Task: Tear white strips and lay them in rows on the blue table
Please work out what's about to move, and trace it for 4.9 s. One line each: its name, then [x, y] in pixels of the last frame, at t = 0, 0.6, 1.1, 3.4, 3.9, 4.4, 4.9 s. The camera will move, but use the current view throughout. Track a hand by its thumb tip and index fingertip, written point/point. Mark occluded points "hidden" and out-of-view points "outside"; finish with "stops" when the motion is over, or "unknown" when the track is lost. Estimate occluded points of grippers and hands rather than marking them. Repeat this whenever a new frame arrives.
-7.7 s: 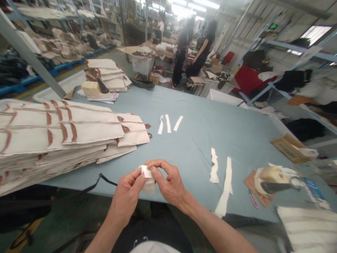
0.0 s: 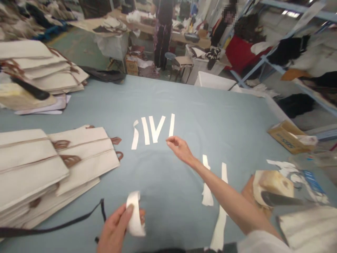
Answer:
bundle of white strips: [135, 213] outside outside hidden hidden [137, 250] hidden
white strip: hidden hidden hidden [187, 120] [184, 128] stops
left hand: [135, 205]/[138, 206] outside unknown
right hand: [168, 143]/[167, 142] outside outside [187, 124]/[184, 125] [187, 124]/[187, 124] [163, 237]/[154, 229] unknown

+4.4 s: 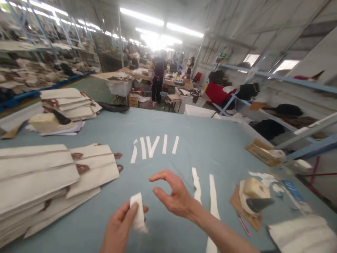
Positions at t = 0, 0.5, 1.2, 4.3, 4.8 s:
bundle of white strips: [138, 212] outside outside hidden hidden
white strip: hidden hidden hidden [174, 137] [172, 145]
left hand: [137, 203]/[142, 206] outside [105, 246]/[123, 242] unknown
right hand: [155, 190]/[150, 184] outside [118, 237]/[115, 241] [177, 136]/[177, 138] [171, 148]/[170, 151]

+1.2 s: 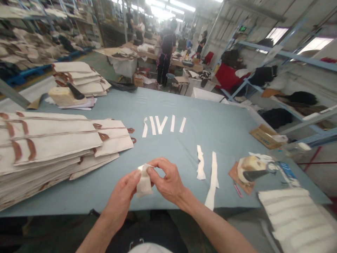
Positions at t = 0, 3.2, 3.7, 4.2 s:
white strip: hidden [182, 115] [179, 123] [180, 122]
right hand: [149, 169]/[146, 172] [185, 114]/[184, 117] [178, 125]/[177, 128] [177, 137]/[176, 139]

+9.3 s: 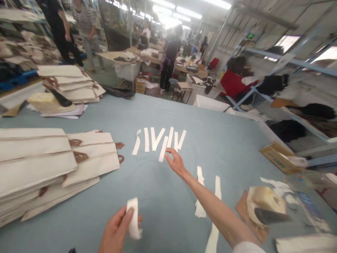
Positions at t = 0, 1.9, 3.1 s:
bundle of white strips: [134, 218] hidden outside
right hand: [166, 155]/[164, 152] [153, 181]/[154, 186] [137, 223]/[138, 225]

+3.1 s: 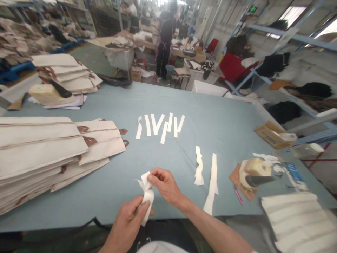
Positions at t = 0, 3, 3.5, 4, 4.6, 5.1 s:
bundle of white strips: [147, 201] hidden hidden hidden [141, 194] [124, 211]
white strip: [146, 179] [197, 110] [191, 125] stops
right hand: [147, 177]/[148, 182] [206, 103]/[201, 103] [192, 121]/[191, 122] [192, 126]/[189, 128] [150, 201]/[142, 189] [136, 213]/[129, 215]

